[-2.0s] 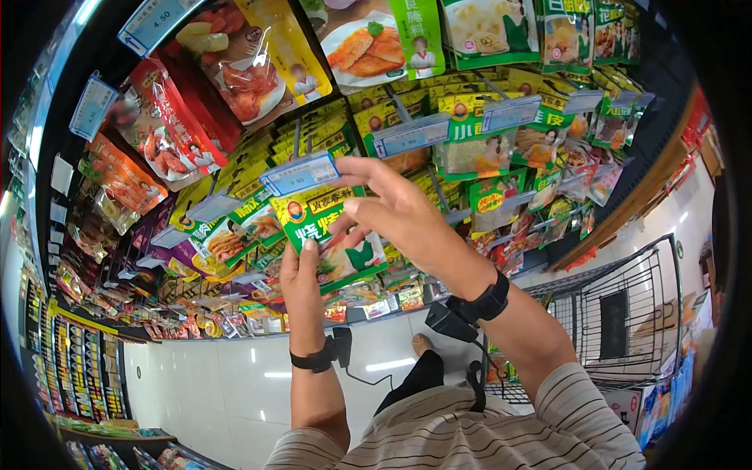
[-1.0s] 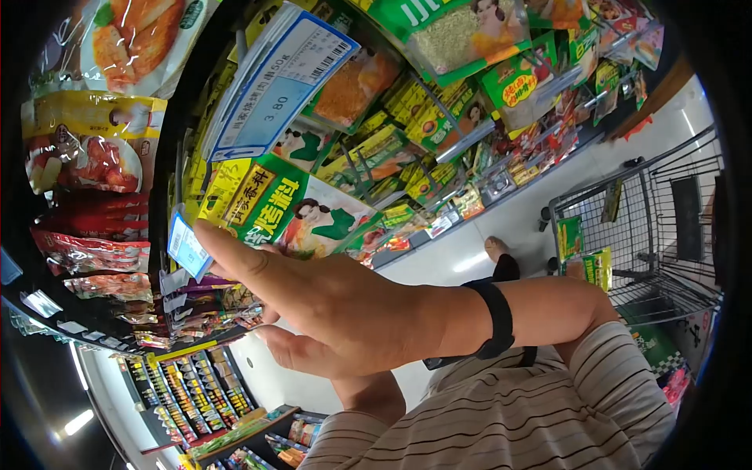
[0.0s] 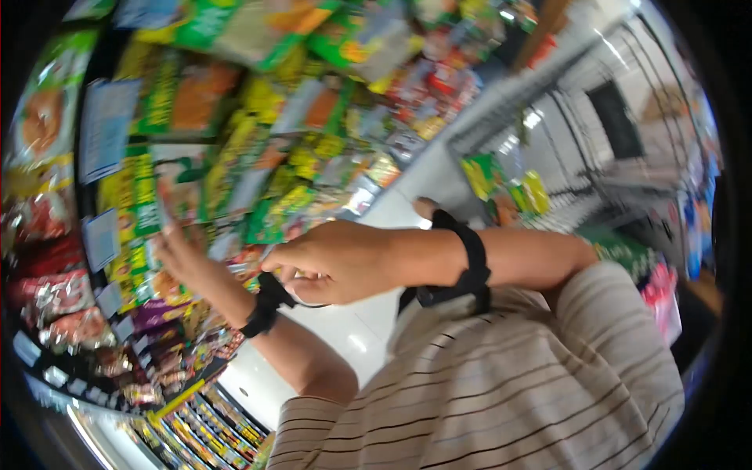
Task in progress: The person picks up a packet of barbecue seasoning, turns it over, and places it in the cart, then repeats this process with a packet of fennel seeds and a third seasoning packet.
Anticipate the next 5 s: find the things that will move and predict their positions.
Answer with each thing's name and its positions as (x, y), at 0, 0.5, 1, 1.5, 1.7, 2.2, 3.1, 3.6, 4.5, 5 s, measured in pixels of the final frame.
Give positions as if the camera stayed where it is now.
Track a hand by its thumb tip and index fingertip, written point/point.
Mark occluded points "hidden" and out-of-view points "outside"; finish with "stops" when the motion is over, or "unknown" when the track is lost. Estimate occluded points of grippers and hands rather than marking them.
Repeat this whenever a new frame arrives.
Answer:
green and yellow skewer seasoning packet: (519, 197) (519, 197) (519, 197) (518, 199) (518, 198) (517, 198) (580, 249) (525, 238) (528, 219) (545, 215)
left hand: (167, 226)/(161, 225) (435, 243)/(429, 227) (469, 243)/(458, 231) (488, 223)/(482, 218) (489, 223)/(483, 219) (485, 230)/(478, 223) (529, 242)/(513, 196) (495, 275)/(502, 248) (454, 284)/(447, 256) (518, 287)/(514, 262)
right hand: (299, 290)/(271, 269) (510, 201)/(507, 200) (553, 178)/(549, 179) (538, 188)/(534, 188) (534, 190)/(528, 189) (527, 199)/(531, 201) (604, 237)/(583, 223) (620, 197)/(576, 218) (556, 253)/(537, 240) (570, 272)/(551, 246)

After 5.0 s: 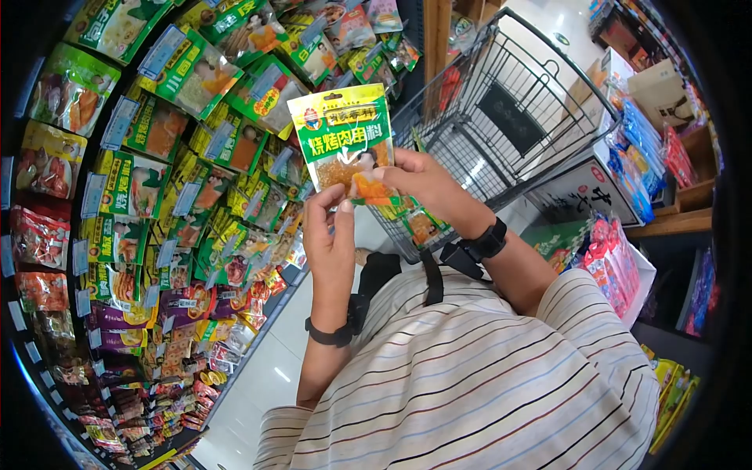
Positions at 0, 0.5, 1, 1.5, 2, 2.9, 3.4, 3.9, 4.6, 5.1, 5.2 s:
green and yellow skewer seasoning packet: (345, 146) (344, 141) (317, 152) (285, 166) (281, 155) (190, 192) (177, 187) (166, 167) (150, 142) (157, 133) (160, 131)
blue and white hinged price tag: (119, 123) (119, 123) (119, 123) (119, 123) (119, 123) (119, 123) (119, 126) (105, 116) (105, 118) (118, 123) (120, 126)
left hand: (346, 204)/(340, 189) (355, 196)/(344, 180) (331, 189)/(324, 172) (293, 199)/(293, 184) (304, 200)/(286, 181) (192, 216)/(189, 204) (178, 208)/(177, 198) (164, 187)/(166, 177) (148, 161)/(149, 150) (150, 150)/(154, 145) (151, 147)/(156, 145)
right hand: (378, 174)/(361, 167) (377, 180)/(357, 166) (372, 184)/(356, 173) (364, 166)/(351, 166) (306, 164)/(294, 154) (181, 122)/(182, 116) (123, 110)/(128, 107) (100, 105)/(102, 103) (99, 101)/(102, 101) (119, 106)/(118, 109) (127, 112)/(126, 115)

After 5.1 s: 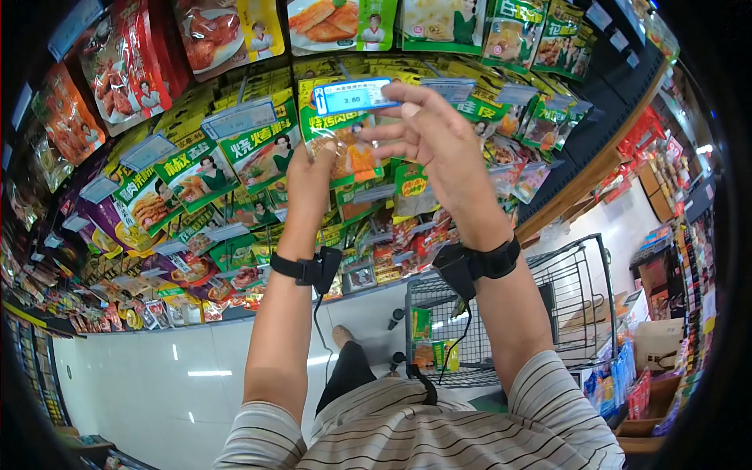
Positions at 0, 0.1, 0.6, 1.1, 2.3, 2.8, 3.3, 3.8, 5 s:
green and yellow skewer seasoning packet: (342, 132) (341, 130) (331, 119) stops
green and yellow skewer seasoning packet: (436, 355) (436, 355) (436, 355) (436, 355) (439, 352) (450, 349) (487, 337) (497, 332) (475, 297)
left hand: (331, 145)/(330, 140) (328, 140)/(325, 138) (363, 250)/(355, 234) (428, 349)/(423, 342) (418, 344)/(412, 342) (418, 345)/(413, 343) (446, 324)/(443, 313) (462, 325)/(463, 320) (450, 321)/(444, 300)
right hand: (410, 106)/(385, 93) (410, 124)/(386, 109) (447, 286)/(434, 283) (495, 338)/(488, 336) (448, 354)/(448, 359) (445, 351)/(445, 356) (497, 334)/(486, 329) (538, 302)/(514, 300) (488, 323)/(478, 301)

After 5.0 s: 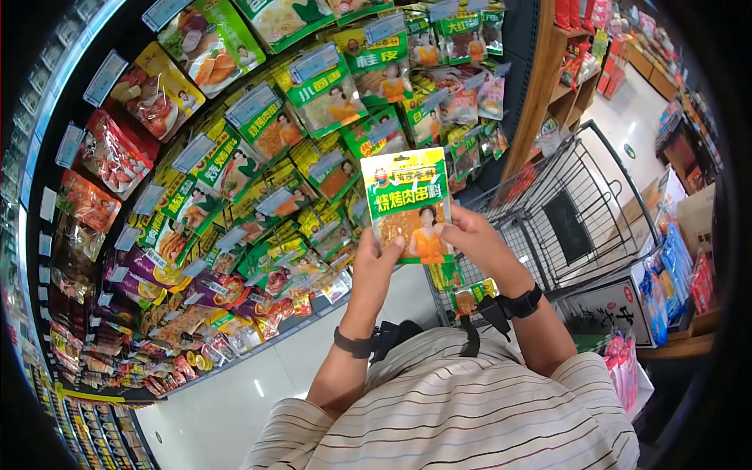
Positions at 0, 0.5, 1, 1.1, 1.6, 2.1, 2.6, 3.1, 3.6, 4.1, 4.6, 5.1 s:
green and yellow skewer seasoning packet: (408, 206) (339, 174) (343, 182) (342, 180) (306, 175) (297, 186) (278, 191) (269, 190) (265, 178) (259, 149) (262, 141) (265, 137)
left hand: (401, 238)/(394, 223) (364, 218)/(361, 196) (326, 200)/(339, 188) (329, 199)/(341, 187) (305, 195)/(315, 181) (285, 198)/(293, 184) (274, 204)/(278, 192) (264, 203)/(268, 192) (261, 191)/(265, 177) (255, 160)/(258, 145) (257, 149)/(260, 136) (259, 147)/(263, 136)
right hand: (439, 228)/(422, 211) (366, 228)/(365, 201) (372, 199)/(372, 193) (364, 191)/(362, 187) (327, 212)/(326, 194) (317, 168)/(321, 167) (303, 152)/(307, 141) (261, 101)/(268, 93) (247, 87)/(246, 86) (243, 77)/(242, 79) (246, 75)/(245, 79) (253, 79)/(248, 83)

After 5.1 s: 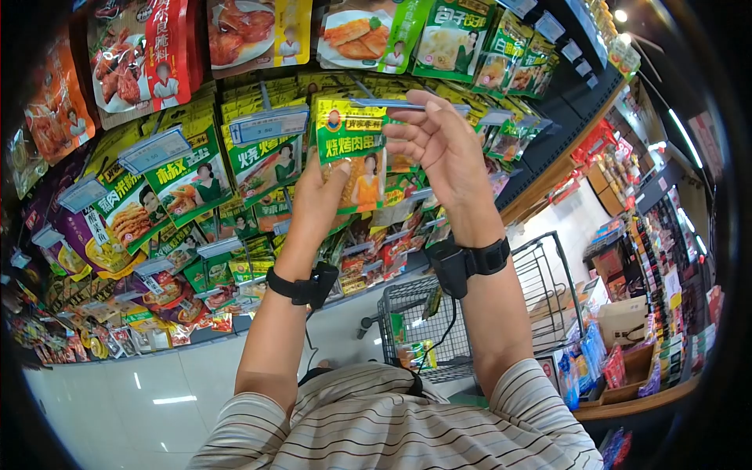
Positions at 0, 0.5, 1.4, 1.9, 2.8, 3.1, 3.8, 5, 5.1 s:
green and yellow skewer seasoning packet: (351, 155) (342, 146) (332, 138) stops
green and yellow skewer seasoning packet: (416, 355) (416, 355) (416, 355) (416, 355) (416, 355) (416, 355) (421, 353) (427, 346) (431, 345)
left hand: (346, 164)/(346, 151) (333, 150)/(328, 148) (327, 157)/(300, 149) (394, 261)/(392, 257) (439, 314)/(432, 308) (429, 321)/(421, 316) (429, 331)/(420, 334) (421, 332)/(415, 332) (421, 332)/(415, 333)
right hand: (437, 105)/(411, 97) (421, 142)/(399, 134) (418, 261)/(401, 258) (403, 291)/(387, 292) (425, 315)/(411, 321) (454, 314)/(446, 315) (439, 337)/(436, 341) (434, 345)/(431, 348) (437, 344)/(433, 347)

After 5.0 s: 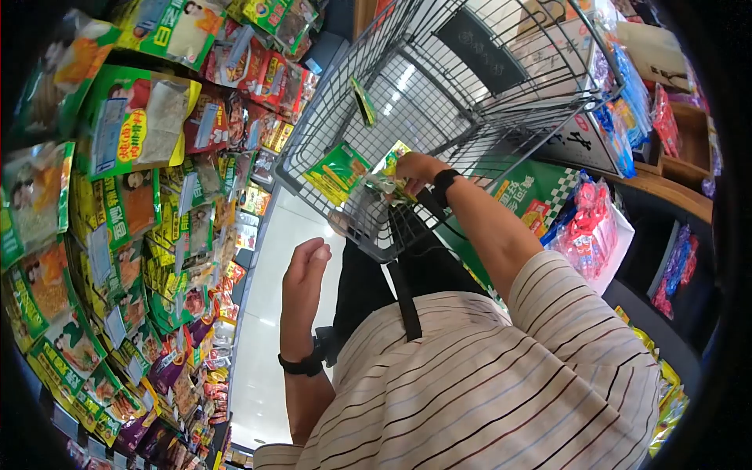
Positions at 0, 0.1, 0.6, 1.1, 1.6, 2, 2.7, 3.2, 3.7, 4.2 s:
green and yellow skewer seasoning packet: (391, 174) (394, 173) (382, 210) (314, 294) (176, 336) (174, 329) (170, 329) (172, 319) (173, 309) (177, 299)
left hand: (322, 252)/(323, 243) (321, 257)/(321, 247) (326, 263)/(315, 233) (260, 340)/(255, 308) (150, 379)/(143, 358) (176, 389)/(163, 357) (180, 387)/(161, 353) (187, 376)/(172, 347) (185, 368)/(171, 339) (184, 361)/(174, 335)
right hand: (394, 177)/(396, 179) (395, 178)/(396, 179) (390, 219)/(398, 226) (255, 349)/(272, 343) (182, 382)/(172, 358) (181, 376)/(171, 356) (197, 391)/(176, 366) (200, 386)/(178, 361) (197, 363)/(180, 347) (201, 347)/(188, 329)

